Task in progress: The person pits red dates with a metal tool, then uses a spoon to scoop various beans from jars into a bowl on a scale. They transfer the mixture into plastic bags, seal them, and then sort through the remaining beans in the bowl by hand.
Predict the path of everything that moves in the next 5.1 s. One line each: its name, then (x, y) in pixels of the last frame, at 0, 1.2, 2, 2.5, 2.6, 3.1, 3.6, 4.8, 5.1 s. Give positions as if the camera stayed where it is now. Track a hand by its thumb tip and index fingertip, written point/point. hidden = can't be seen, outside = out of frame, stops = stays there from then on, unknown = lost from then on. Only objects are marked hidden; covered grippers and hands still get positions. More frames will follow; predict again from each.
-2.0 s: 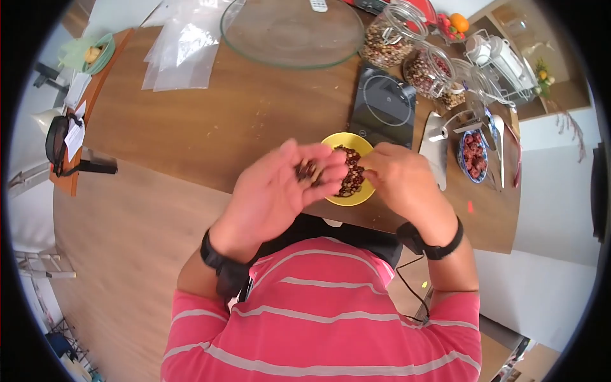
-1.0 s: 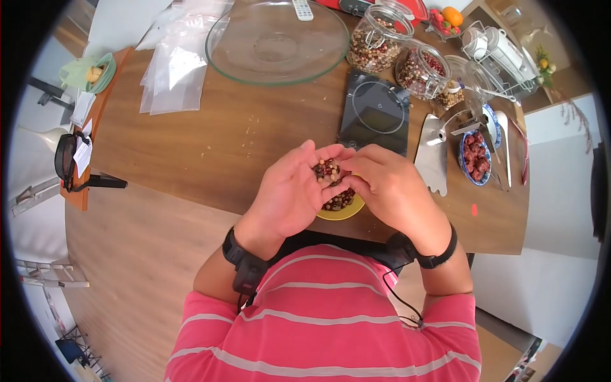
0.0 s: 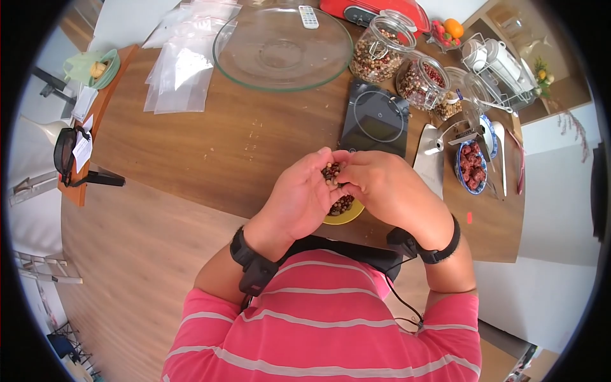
handful of mixed beans: (332, 175) (330, 170) (327, 174) (331, 184) (331, 185) (329, 189) hidden hidden hidden
left hand: (321, 148)/(349, 153) (315, 141)/(346, 151) (307, 139)/(346, 153) (315, 142)/(359, 159) (316, 141)/(360, 159) (315, 144)/(356, 161) (311, 143)/(352, 161) (333, 149)/(341, 152) (431, 86)/(432, 97)
right hand: (350, 191)/(346, 181) (386, 135)/(381, 123) (360, 151)/(350, 139) (342, 186)/(332, 176) (344, 185)/(337, 176) (343, 191)/(335, 181) (337, 188)/(334, 178) (408, 186)/(407, 182) (426, 225)/(427, 221)

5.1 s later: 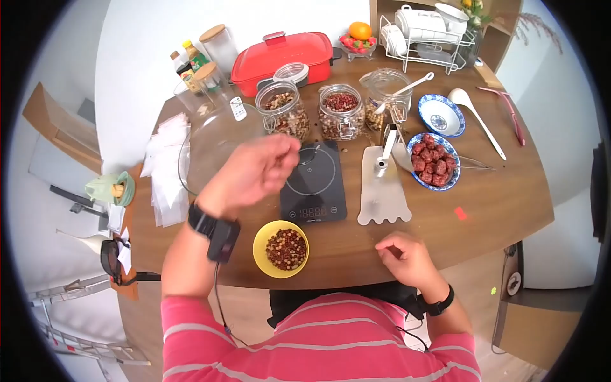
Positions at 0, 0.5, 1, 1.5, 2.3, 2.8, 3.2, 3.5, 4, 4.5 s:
handful of mixed beans: hidden (329, 95) (335, 85) (266, 250) (258, 250) (253, 250) (254, 247) (261, 249) (261, 249) hidden
left hand: (286, 142)/(296, 148) (330, 66)/(342, 85) (334, 63)/(345, 71) (243, 232)/(273, 228) (243, 239)/(270, 230) (237, 236)/(264, 230) (237, 235)/(262, 228) (246, 237)/(274, 233) (243, 235)/(271, 231) (249, 240)/(274, 235)
right hand: (383, 253)/(381, 248) (393, 257)/(393, 253) (395, 256)/(395, 251) (348, 259)/(343, 255) (268, 249)/(267, 245) (277, 230)/(273, 232) (276, 246)/(273, 243) (280, 260)/(278, 257) (274, 236)/(272, 241) (268, 259)/(264, 253)

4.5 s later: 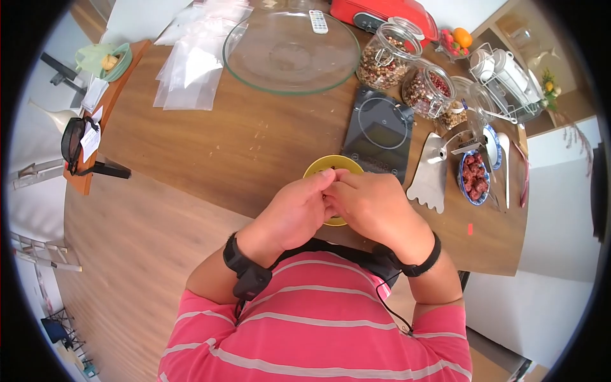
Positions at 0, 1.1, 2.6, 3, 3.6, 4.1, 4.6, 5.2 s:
yellow bowl of mixed beans: (333, 167) (333, 167) (338, 168) (339, 188) (328, 191) stops
handful of mixed beans: hidden hidden hidden hidden (318, 197) (334, 182) (335, 186) (342, 186)
left hand: (326, 169)/(353, 175) (329, 170)/(350, 174) (311, 169)/(307, 152) (318, 172)/(311, 166) (307, 177)/(298, 173) (294, 176)/(288, 167) (325, 184)/(329, 173) (331, 185)/(333, 173)
right hand: (334, 200)/(332, 191) (375, 176)/(368, 185) (512, 67)/(503, 65) (364, 190)/(346, 178) (324, 200)/(304, 193) (352, 151)/(324, 166) (358, 154)/(324, 167) (370, 156)/(330, 167)

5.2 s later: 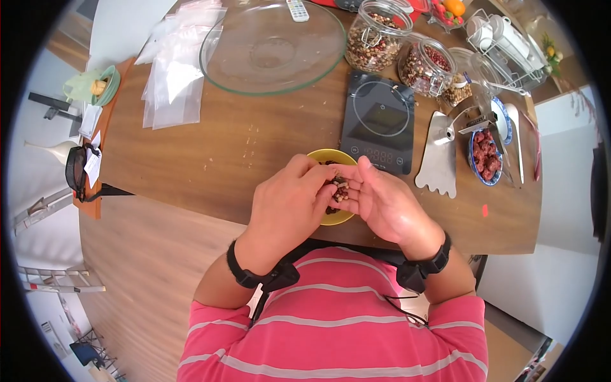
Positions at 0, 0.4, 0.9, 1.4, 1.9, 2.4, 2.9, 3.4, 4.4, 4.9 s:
handful of mixed beans: (340, 189) (340, 192) (338, 186) (331, 186) (316, 194) (313, 193) (297, 194) (299, 195) (314, 198) (311, 196)
left hand: (329, 188)/(329, 174) (332, 186)/(336, 178) (291, 184)/(304, 171) (288, 165)/(331, 166) (291, 165)/(331, 161) (280, 166)/(331, 164) (256, 166)/(308, 163) (256, 165)/(311, 161) (280, 159)/(333, 168) (280, 158)/(330, 167)
right hand: (366, 153)/(326, 168) (361, 155)/(322, 169) (346, 192)/(326, 167) (342, 197)/(316, 172) (332, 189)/(307, 186) (339, 180)/(311, 175) (363, 178)/(340, 165) (353, 191)/(338, 180) (333, 199)/(326, 187) (351, 171)/(346, 165)

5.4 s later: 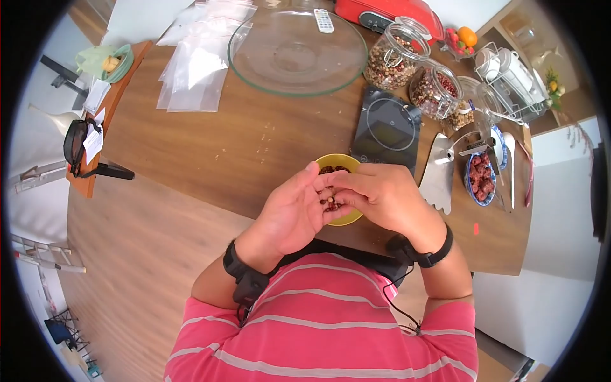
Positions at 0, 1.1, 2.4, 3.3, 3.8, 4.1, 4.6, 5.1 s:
yellow bowl of mixed beans: (337, 190) (337, 190) (337, 190) (337, 190) (337, 190) (336, 190) (356, 180) (354, 199)
handful of mixed beans: (330, 202) (332, 193) (330, 190) hidden hidden hidden hidden hidden
left hand: (307, 159)/(352, 173) (312, 157)/(347, 166) (314, 154)/(346, 164) (341, 163)/(358, 162) (309, 161)/(311, 168) (309, 181)/(297, 182) (334, 177)/(320, 171) (337, 194)/(325, 188)
right hand: (346, 194)/(335, 177) (351, 178)/(355, 178) (353, 181)/(345, 179) (434, 220)/(426, 233) (534, 104)/(531, 117) (494, 75)/(491, 89) (541, 124)/(527, 109) (364, 202)/(354, 190)

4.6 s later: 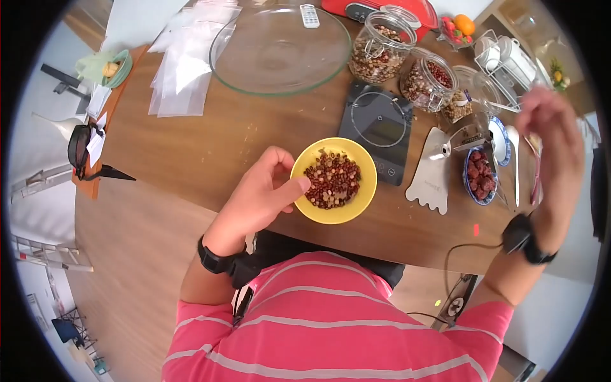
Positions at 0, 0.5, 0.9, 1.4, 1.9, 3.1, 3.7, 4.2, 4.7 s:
yellow bowl of mixed beans: (333, 180) (332, 201) (319, 202) (318, 195) stops
handful of mixed beans: hidden hidden hidden (307, 202) (324, 186) hidden hidden (315, 191) (305, 204)
left hand: (306, 178)/(295, 172) (311, 196)/(301, 190) (298, 180)/(294, 186) (296, 177)/(290, 184) (286, 179)/(276, 167) (324, 203)/(337, 187) (294, 185)/(304, 171) (277, 164)/(323, 176) (273, 162)/(325, 172)
right hand: (542, 112)/(525, 96) (341, 203)/(331, 191) (334, 212)/(311, 214) (317, 208)/(292, 195) (356, 155)/(317, 172) (335, 197)/(323, 184) (345, 190)/(327, 182) (344, 161)/(300, 173) (351, 166)/(302, 173)

